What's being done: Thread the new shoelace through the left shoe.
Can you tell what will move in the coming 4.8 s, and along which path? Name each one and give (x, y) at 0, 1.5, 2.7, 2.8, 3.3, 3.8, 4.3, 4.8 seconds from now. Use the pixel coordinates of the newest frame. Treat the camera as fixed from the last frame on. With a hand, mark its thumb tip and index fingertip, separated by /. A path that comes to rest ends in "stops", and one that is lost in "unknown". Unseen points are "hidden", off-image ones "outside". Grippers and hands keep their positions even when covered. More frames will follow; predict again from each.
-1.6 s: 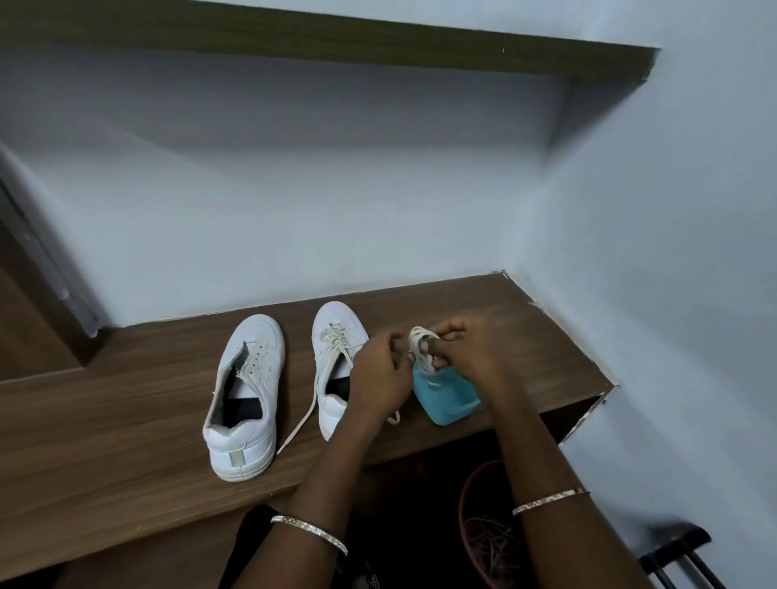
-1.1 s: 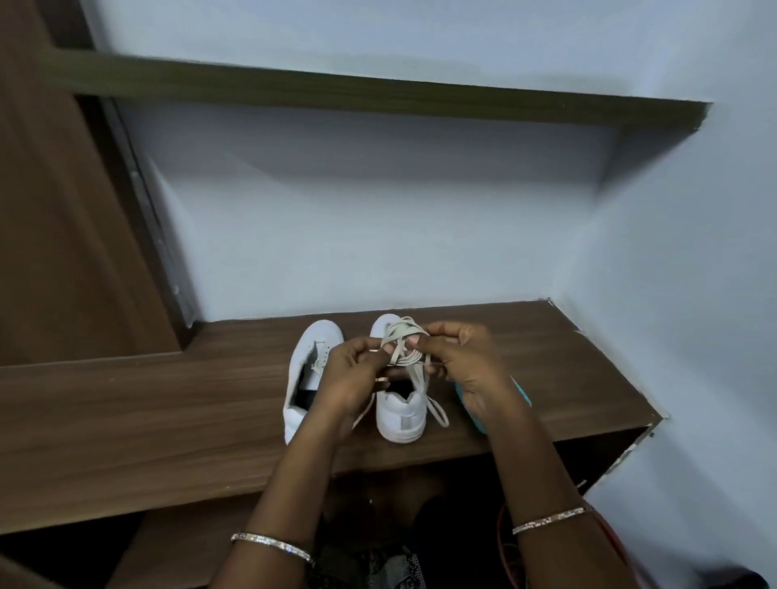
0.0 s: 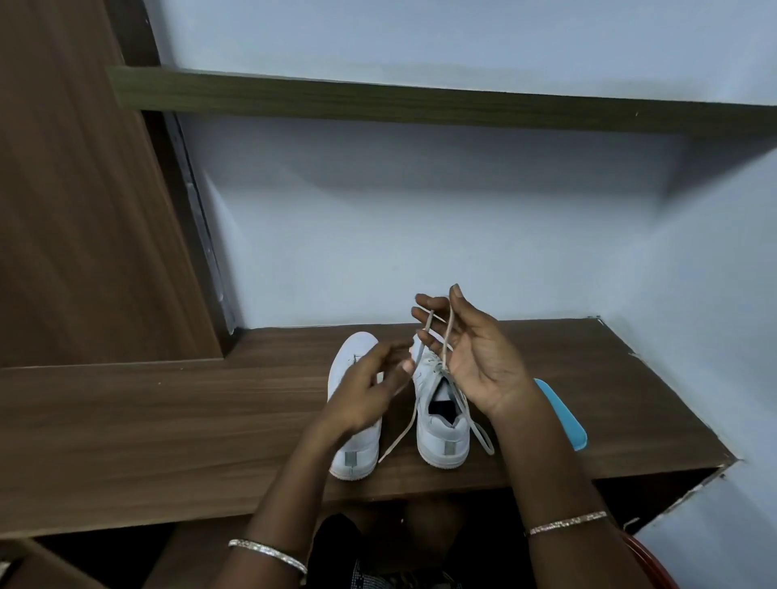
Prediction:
off-white shoelace: (442, 352) (387, 387) (345, 398) (345, 402) (346, 402) (344, 409) stops
left hand: (409, 363)/(416, 348) (402, 353)/(393, 348) (332, 348)/(338, 349) (335, 347)/(341, 351) (356, 358)/(347, 358) (340, 360)/(341, 374) (352, 362)/(350, 365) (335, 376)/(348, 368)
right hand: (451, 289)/(430, 302) (383, 317)/(375, 323) (369, 332)/(376, 332) (367, 335)/(373, 335) (379, 332)/(382, 322) (368, 355)/(368, 345) (360, 360)/(358, 349) (361, 354)/(360, 350)

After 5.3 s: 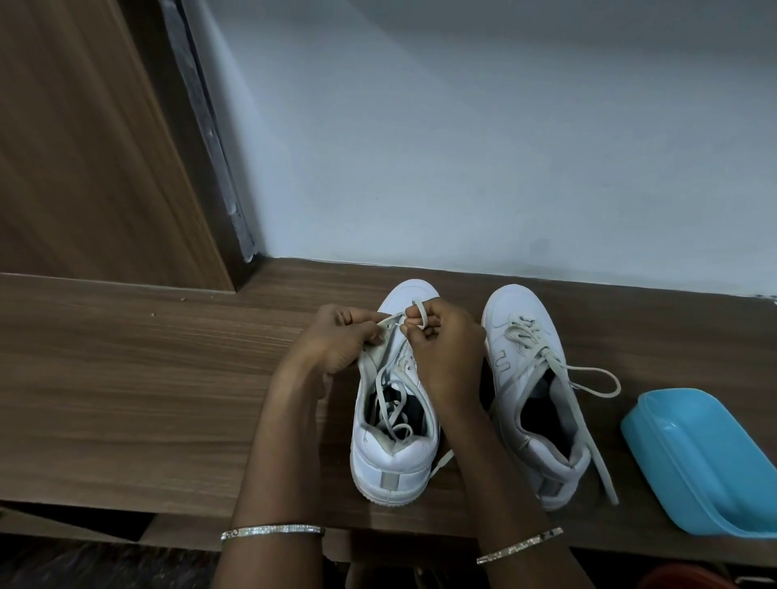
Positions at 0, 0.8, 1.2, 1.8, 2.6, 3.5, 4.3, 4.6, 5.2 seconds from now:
off-white shoelace: (390, 392) (392, 397) (392, 398) (391, 406) (386, 402) (409, 347) (411, 342) (408, 342) (402, 336)
left hand: (376, 341)/(398, 324) (381, 315)/(393, 314) (376, 305)/(375, 317) (317, 276)/(325, 280) (351, 297)/(361, 316) (345, 270)/(353, 274) (287, 257)/(293, 281) (379, 328)/(369, 316) (340, 283)/(338, 307)
right hand: (407, 323)/(409, 316) (405, 320)/(412, 317) (407, 319)/(411, 316) (405, 324)/(399, 310) (399, 332)/(399, 331) (496, 258)/(492, 261) (478, 278)/(480, 270) (481, 281)/(478, 269) (486, 263)/(465, 281)

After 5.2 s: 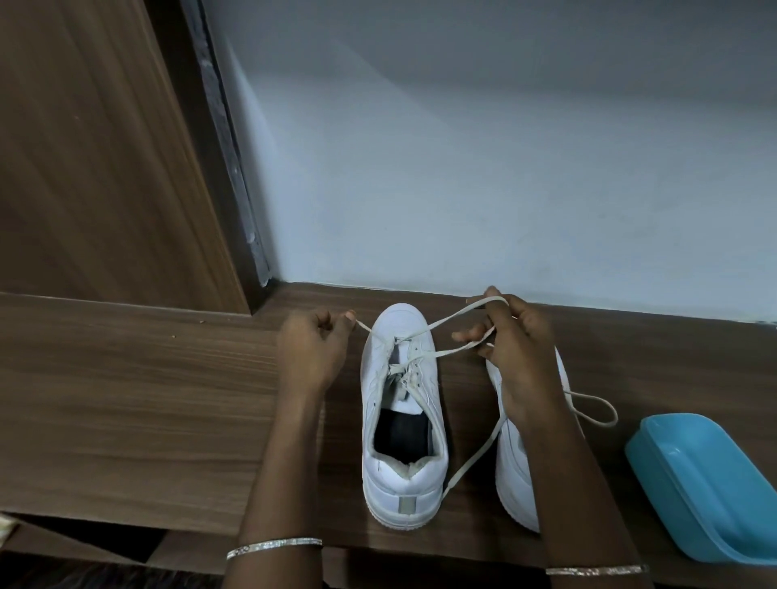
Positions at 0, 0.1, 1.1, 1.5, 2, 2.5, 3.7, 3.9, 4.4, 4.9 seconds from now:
off-white shoelace: (410, 359) (410, 361) (407, 343) (418, 352) (430, 357) (388, 345) (421, 312) (370, 331) (358, 343) (357, 347)
left hand: (351, 309)/(350, 331) (354, 316)/(341, 323) (330, 304)/(331, 329) (336, 320)/(331, 325) (442, 332)/(442, 313) (345, 290)/(355, 290) (404, 310)/(409, 314) (341, 296)/(347, 307) (323, 305)/(334, 310) (309, 331)/(316, 335)
right hand: (490, 291)/(470, 307) (471, 290)/(460, 312) (482, 285)/(478, 275) (513, 285)/(507, 260) (438, 313)/(439, 307) (477, 303)/(478, 297) (466, 314)/(465, 313) (496, 311)/(494, 307) (490, 311)/(493, 293) (511, 305)/(535, 272)

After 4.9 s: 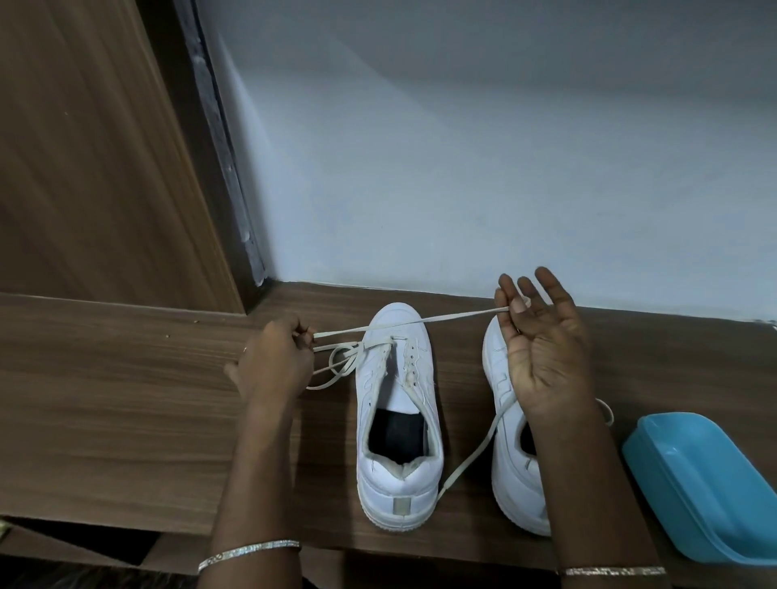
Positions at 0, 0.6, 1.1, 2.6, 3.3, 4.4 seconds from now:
off-white shoelace: (352, 346) (436, 313) (416, 325) (305, 365) stops
left hand: (304, 330)/(311, 334) (429, 327)/(433, 325) (396, 326)/(397, 318) (389, 336)/(399, 327) (405, 342)/(406, 341) (410, 344)/(407, 341)
right hand: (507, 303)/(531, 270) (424, 309)/(464, 248) (442, 311)/(456, 282) (398, 350)/(415, 342) (430, 350)/(421, 356) (426, 348)/(417, 346)

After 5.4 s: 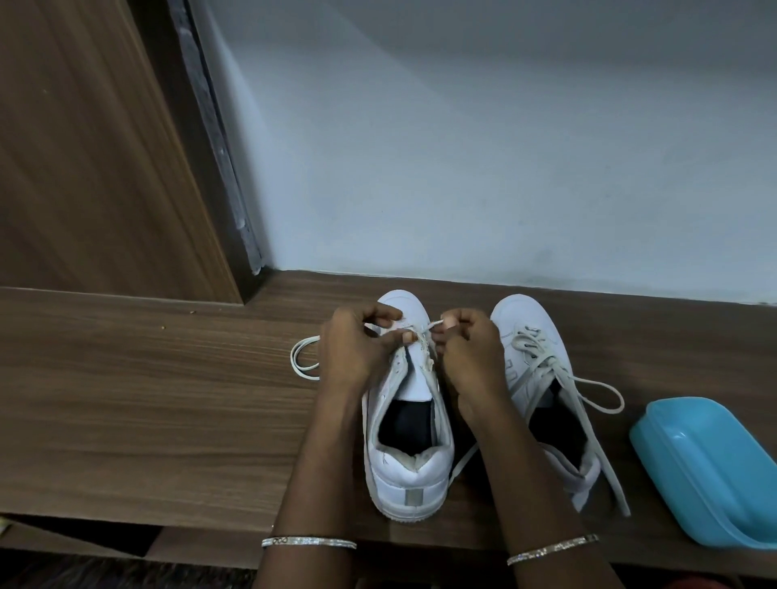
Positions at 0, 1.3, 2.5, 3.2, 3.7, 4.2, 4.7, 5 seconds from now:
off-white shoelace: (306, 355) (383, 338) (393, 336) (417, 333) (392, 335) (396, 325) (402, 330) (403, 331)
left hand: (411, 330)/(403, 321) (323, 331)/(343, 322) (390, 333)/(383, 330) (364, 318)/(370, 329) (367, 345)/(368, 347) (340, 297)/(352, 317) (337, 323)/(354, 322) (376, 346)/(370, 349)
right hand: (450, 321)/(443, 319) (466, 297)/(455, 302) (443, 331)/(434, 334) (500, 291)/(489, 289) (426, 334)/(429, 339) (490, 293)/(479, 307) (470, 294)/(480, 294) (443, 318)/(439, 313)

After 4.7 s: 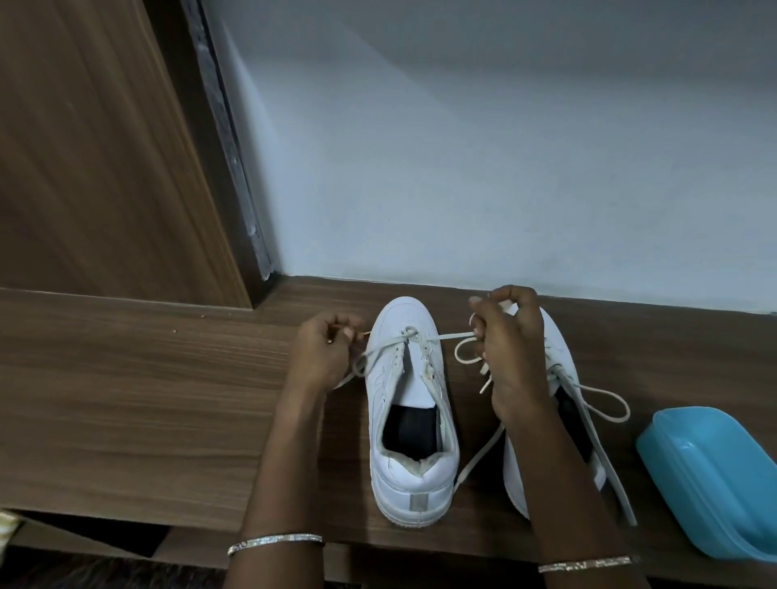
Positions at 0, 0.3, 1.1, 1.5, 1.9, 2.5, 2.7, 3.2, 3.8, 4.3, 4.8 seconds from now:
off-white shoelace: (409, 336) (410, 337) (394, 336) (403, 338) (377, 331) (393, 339) (394, 338) (402, 336) stops
left hand: (344, 328)/(361, 328) (383, 352)/(376, 355) (259, 285)/(255, 308) (351, 355)/(343, 357) (314, 301)/(322, 314) (385, 347)/(381, 334) (382, 339)/(378, 333) (369, 327)/(369, 340) (381, 347)/(388, 323) (382, 332)/(378, 337) (359, 334)/(375, 355)
right hand: (476, 301)/(486, 301) (449, 325)/(445, 319) (439, 335)/(440, 348) (440, 334)/(442, 346) (442, 335)/(442, 346) (442, 337)/(438, 344) (436, 340)/(428, 337) (429, 344)/(424, 341) (431, 344)/(425, 339) (433, 343)/(423, 338) (445, 350)/(420, 340)

